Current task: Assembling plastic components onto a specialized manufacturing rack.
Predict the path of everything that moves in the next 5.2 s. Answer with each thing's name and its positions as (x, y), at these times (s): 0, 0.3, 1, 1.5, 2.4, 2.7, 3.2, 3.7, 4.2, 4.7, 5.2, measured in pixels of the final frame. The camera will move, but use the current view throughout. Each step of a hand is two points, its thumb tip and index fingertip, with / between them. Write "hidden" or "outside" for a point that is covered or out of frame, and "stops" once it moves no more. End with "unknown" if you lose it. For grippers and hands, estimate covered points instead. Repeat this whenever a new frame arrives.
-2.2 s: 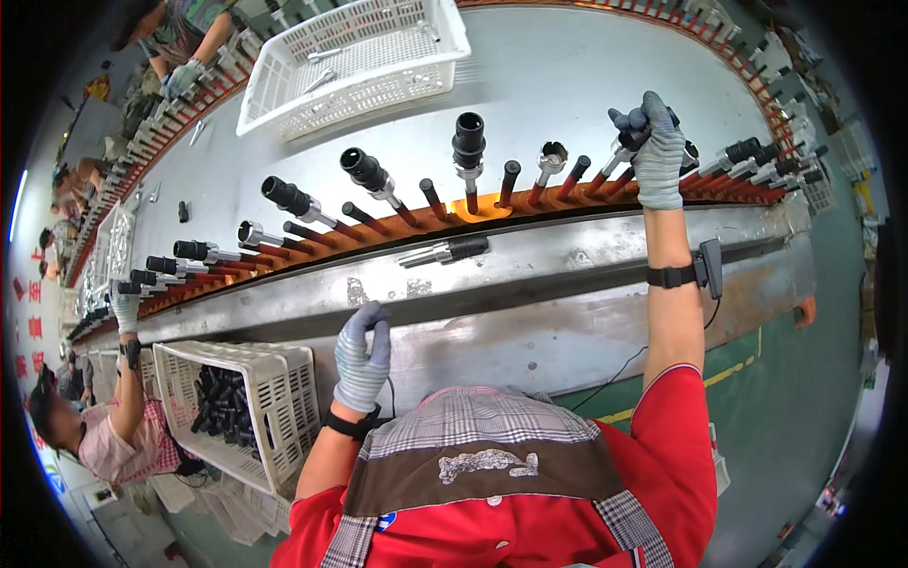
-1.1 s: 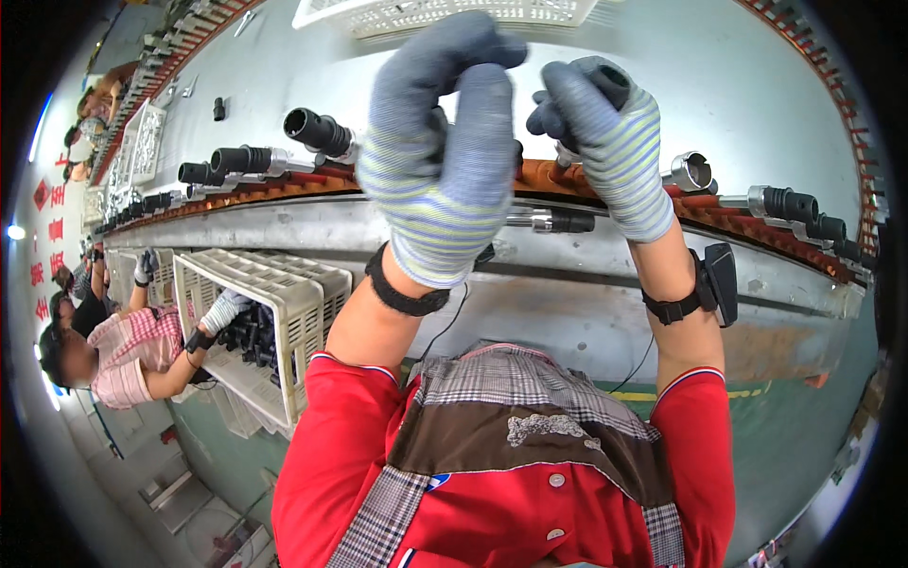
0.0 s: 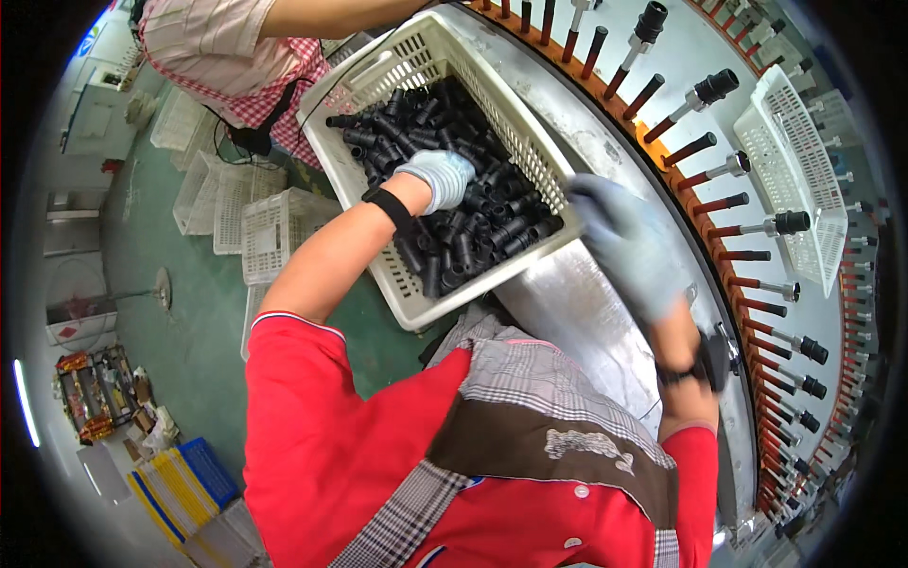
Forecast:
black plastic sleeve: hidden hidden (754, 425) (800, 494) (805, 490) (809, 463) (806, 422) (803, 467) (803, 467) hidden hidden
black plastic sleeve: hidden hidden (704, 466) (687, 537) (705, 497) (701, 489) (699, 514) (765, 525) (780, 500) (782, 506) (783, 513)
left hand: (467, 190)/(473, 183) (482, 212)/(499, 203) (683, 343)/(696, 334) (796, 504)/(794, 498) (806, 445)/(799, 441) (806, 423)/(802, 420) (806, 387)/(802, 379) (735, 430)/(750, 424) (740, 469)/(747, 469) (782, 501)/(788, 490) (763, 529)/(770, 521)
right hand: (591, 214)/(590, 191) (521, 205)/(520, 201) (696, 428)/(696, 409) (676, 517)/(677, 510) (686, 491)/(686, 484) (678, 484)/(678, 477) (697, 486)/(691, 475) (768, 524)/(767, 519) (790, 486)/(789, 480) (789, 446)/(790, 432) (789, 473)/(796, 463)

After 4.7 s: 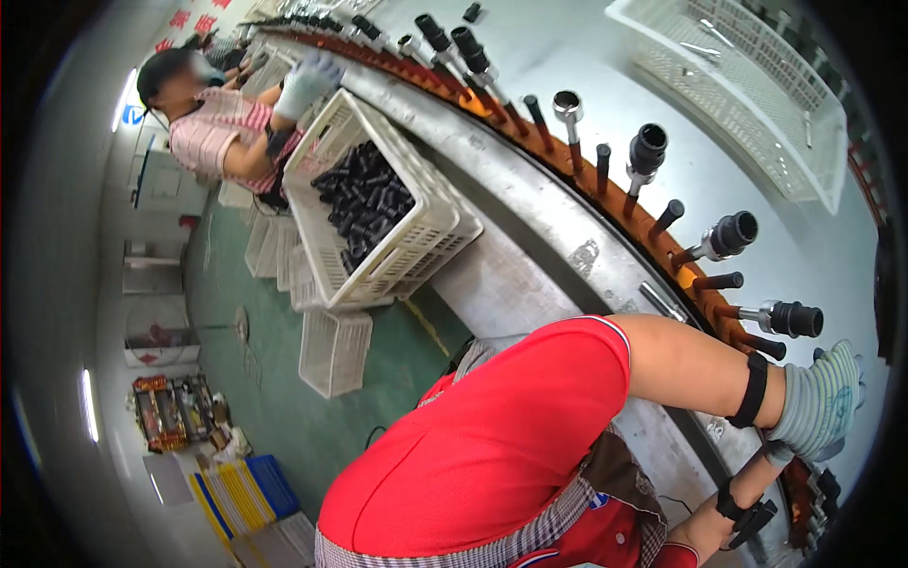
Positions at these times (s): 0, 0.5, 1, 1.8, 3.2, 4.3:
black plastic sleeve: hidden hidden hidden (343, 261) outside hidden
left hand: (836, 425)/(843, 397) (777, 483)/(793, 455) (375, 264)/(379, 255) (357, 290)/(369, 265) outside unknown
right hand: (792, 264)/(784, 240) (825, 336)/(840, 320) (383, 297)/(398, 277) (391, 369)/(414, 344) unknown

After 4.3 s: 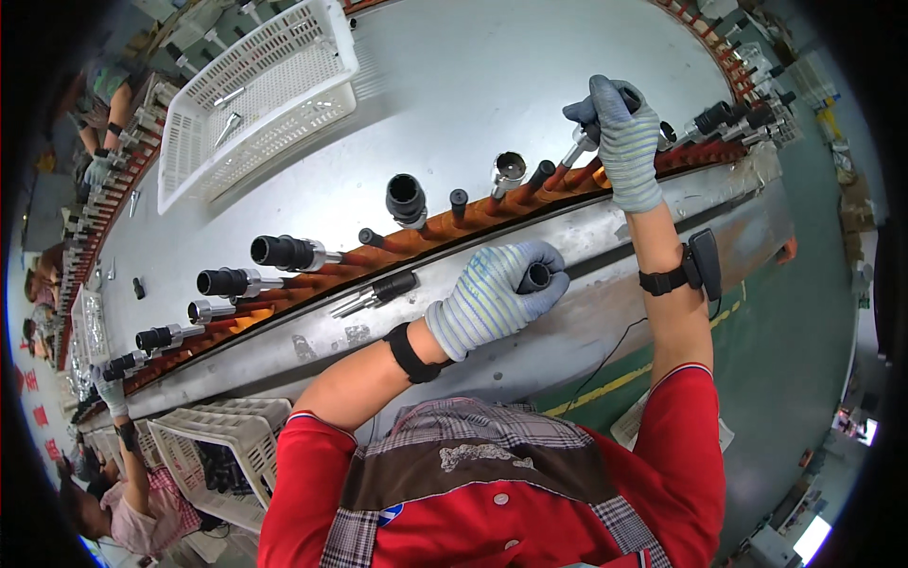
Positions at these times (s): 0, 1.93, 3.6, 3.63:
black plastic sleeve: (610, 114) (331, 170) (377, 206) (377, 206)
black plastic sleeve: (535, 277) hidden (498, 144) (493, 146)
left hand: (560, 285)/(554, 276) (269, 229)/(268, 219) (524, 133)/(518, 137) (516, 135)/(513, 139)
right hand: (596, 79)/(592, 94) (267, 233)/(270, 213) (583, 247)/(578, 234) (580, 224)/(577, 209)

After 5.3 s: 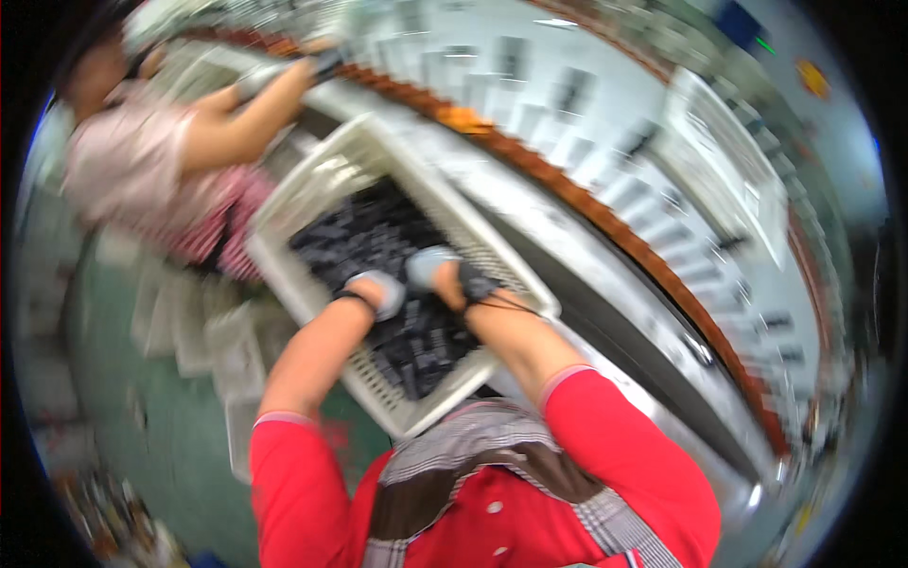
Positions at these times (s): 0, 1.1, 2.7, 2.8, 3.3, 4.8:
black plastic sleeve: hidden (735, 487) (819, 397) (819, 397) hidden (802, 378)
left hand: (391, 301)/(386, 303) (401, 332)/(402, 331) (804, 408)/(809, 400) (808, 407)/(815, 399) (805, 386)/(814, 379) (770, 432)/(774, 418)
right hand: (449, 281)/(452, 283) (725, 469)/(709, 451) (808, 378)/(807, 376) (807, 380)/(807, 377) (804, 367)/(802, 364) (812, 396)/(806, 397)

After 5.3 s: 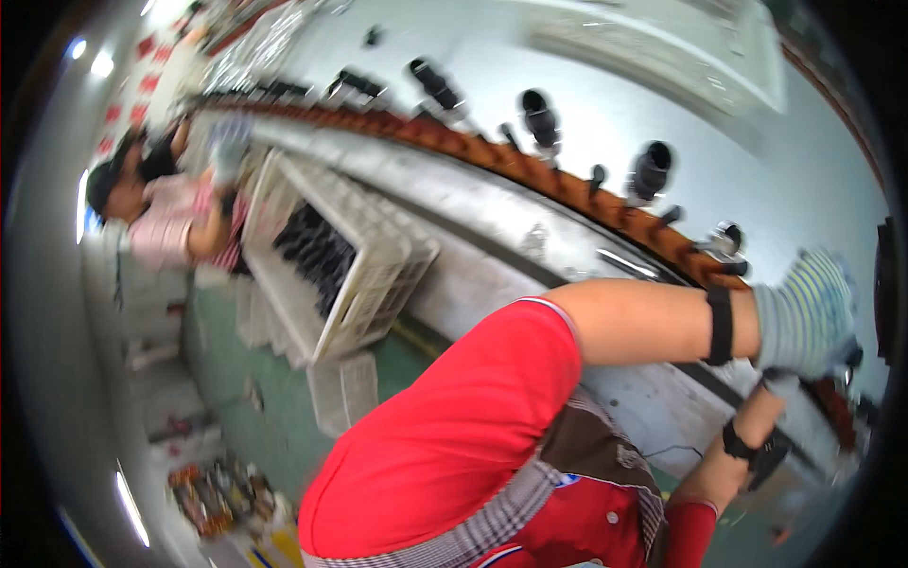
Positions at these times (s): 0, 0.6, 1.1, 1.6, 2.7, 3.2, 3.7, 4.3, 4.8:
black plastic sleeve: (801, 303) (760, 259) (760, 259) hidden hidden hidden hidden hidden hidden
black plastic sleeve: hidden hidden hidden hidden outside (783, 550) (796, 534) hidden hidden
left hand: (827, 350)/(827, 332) (697, 388)/(711, 362) (322, 289)/(324, 284) (400, 282)/(404, 276) unknown
right hand: (735, 203)/(733, 177) (753, 254)/(775, 226) (378, 287)/(378, 277) (375, 308)/(369, 290) unknown

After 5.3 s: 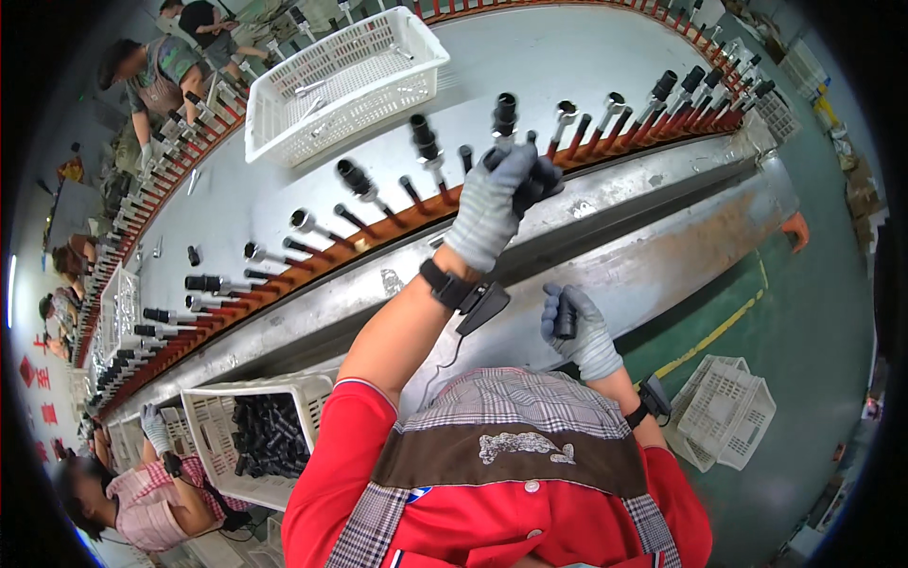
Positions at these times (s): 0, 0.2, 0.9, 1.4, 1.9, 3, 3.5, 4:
black plastic sleeve: (522, 182) (542, 100) (478, 126) (430, 144) (367, 178) hidden hidden hidden
black plastic sleeve: (566, 318) (596, 298) (619, 212) (585, 220) (640, 167) hidden (623, 96) (649, 126)
left hand: (525, 148)/(536, 160) (557, 83)/(563, 95) (500, 111)/(496, 116) (449, 135)/(438, 139) (494, 256)/(491, 242) (638, 91)/(627, 90) (639, 231)/(629, 229) (455, 376)/(450, 376)
right hand: (571, 285)/(551, 286) (586, 278)/(571, 279) (600, 216)/(587, 220) (585, 225)/(566, 219) (655, 155)/(648, 159) (606, 98)/(593, 93) (625, 117)/(621, 96) (577, 295)/(562, 293)

